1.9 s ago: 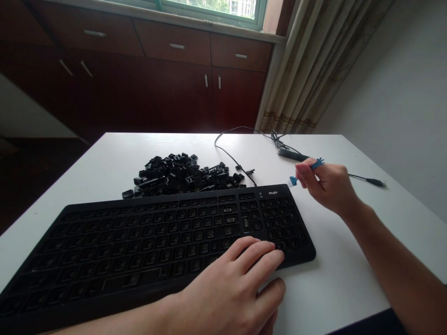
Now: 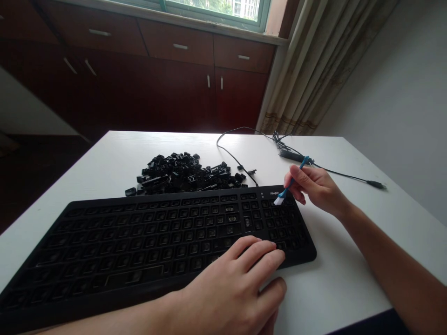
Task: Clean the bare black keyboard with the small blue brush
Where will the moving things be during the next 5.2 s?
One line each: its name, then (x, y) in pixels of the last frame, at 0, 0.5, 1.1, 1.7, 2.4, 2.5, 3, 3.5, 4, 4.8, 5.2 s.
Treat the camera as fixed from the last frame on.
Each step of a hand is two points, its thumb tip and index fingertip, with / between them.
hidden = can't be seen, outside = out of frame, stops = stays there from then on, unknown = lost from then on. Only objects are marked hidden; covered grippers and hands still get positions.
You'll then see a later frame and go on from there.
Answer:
small blue brush with white bristles: (292, 181) (294, 185) (294, 190) (300, 184) (301, 177) (300, 186) (303, 192) (299, 195) (298, 199) (305, 192) (311, 182)
right hand: (293, 170)/(285, 187) (291, 183)/(289, 194) (289, 193)/(290, 199) (299, 178)/(294, 192) (301, 173)/(293, 185) (296, 178)/(291, 193) (294, 187)/(293, 203) (290, 190)/(289, 205) (289, 197)/(289, 210) (294, 188)/(296, 203) (305, 178)/(302, 192)

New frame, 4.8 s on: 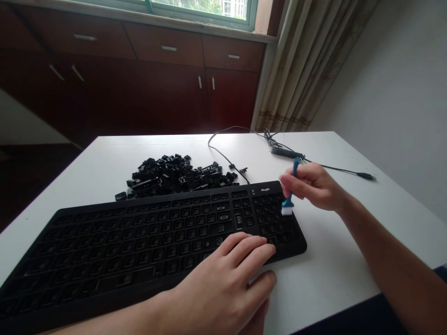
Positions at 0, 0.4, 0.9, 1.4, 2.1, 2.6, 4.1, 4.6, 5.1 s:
small blue brush with white bristles: (292, 187) (297, 177) (299, 179) (300, 176) (281, 179) (284, 174) (288, 201) (293, 201) (289, 198)
left hand: (265, 296)/(268, 280) (267, 297)/(271, 282) (266, 297)/(269, 282) (265, 295)/(272, 283) (267, 300)/(272, 284) (267, 304)/(273, 287) outside/(253, 334) (273, 329)/(256, 322) (271, 331)/(256, 322)
right hand: (281, 184)/(284, 198) (291, 173)/(289, 187) (291, 176)/(292, 190) (293, 170)/(293, 187) (282, 175)/(276, 186) (277, 178)/(273, 176) (278, 207)/(278, 210) (285, 202)/(282, 209) (290, 192)/(281, 205)

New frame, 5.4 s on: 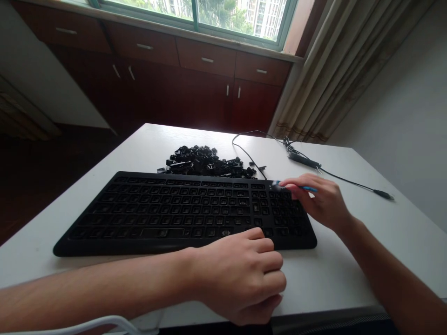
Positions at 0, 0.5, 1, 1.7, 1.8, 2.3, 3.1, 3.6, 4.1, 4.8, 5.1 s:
small blue brush with white bristles: (293, 187) (303, 185) (301, 177) (307, 183) (297, 189) (297, 183) (310, 177) (313, 176) (316, 177) (312, 184) (320, 184)
right hand: (291, 192)/(284, 189) (313, 172)/(301, 187) (304, 179)/(291, 176) (319, 173)/(301, 187) (302, 178)/(290, 191) (302, 175)/(292, 185) (313, 169)/(305, 181) (309, 169)/(309, 182) (310, 172)/(311, 184) (308, 179)/(311, 194) (314, 176)/(316, 193)

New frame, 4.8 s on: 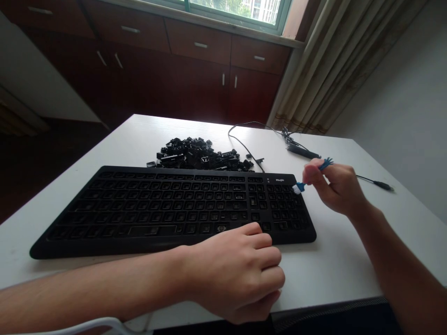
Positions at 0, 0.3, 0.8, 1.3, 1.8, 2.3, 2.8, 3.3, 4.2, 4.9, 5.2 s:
small blue brush with white bristles: (312, 176) (321, 176) (311, 185) (315, 201) (316, 204) (327, 187) (330, 177) (349, 220) (341, 224) (334, 221) (327, 214)
right hand: (308, 171)/(310, 187) (314, 168)/(316, 186) (304, 179)/(314, 195) (302, 196)/(312, 207) (305, 209)/(312, 213) (316, 180)/(315, 194) (331, 173)/(322, 187) (344, 223)/(328, 222) (335, 233)/(325, 227) (335, 227)/(320, 223) (330, 225)/(319, 222)

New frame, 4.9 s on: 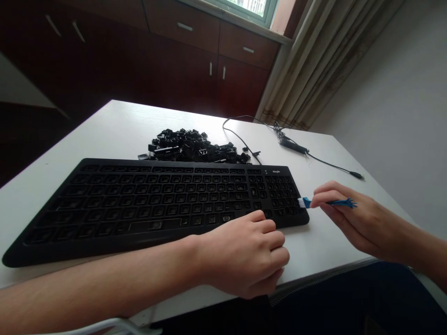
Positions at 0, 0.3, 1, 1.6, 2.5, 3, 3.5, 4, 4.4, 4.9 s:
small blue brush with white bristles: (326, 203) (320, 198) (318, 191) (324, 191) (319, 194) (321, 191) (318, 193) (322, 190) (324, 187) (326, 188)
right hand: (327, 208)/(315, 206) (322, 207)/(313, 205) (318, 200)/(311, 199) (316, 192)/(316, 198) (316, 191)/(311, 198) (317, 189)/(312, 196) (312, 192)/(309, 198) (314, 190)/(313, 195) (316, 189)/(315, 189) (318, 189)/(317, 193)

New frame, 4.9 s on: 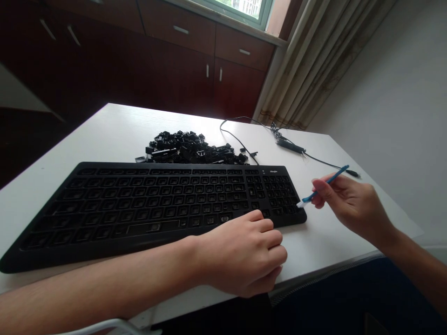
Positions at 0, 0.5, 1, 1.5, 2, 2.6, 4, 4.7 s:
small blue brush with white bristles: (322, 187) (326, 186) (327, 189) (317, 187) (312, 189) (319, 186) (314, 173) (318, 167)
right hand: (315, 188)/(314, 192) (317, 190)/(314, 189) (315, 194)/(315, 190) (309, 193)/(309, 191) (308, 193)/(308, 192) (310, 191)/(308, 188) (306, 177)/(302, 176) (309, 169)/(306, 169)

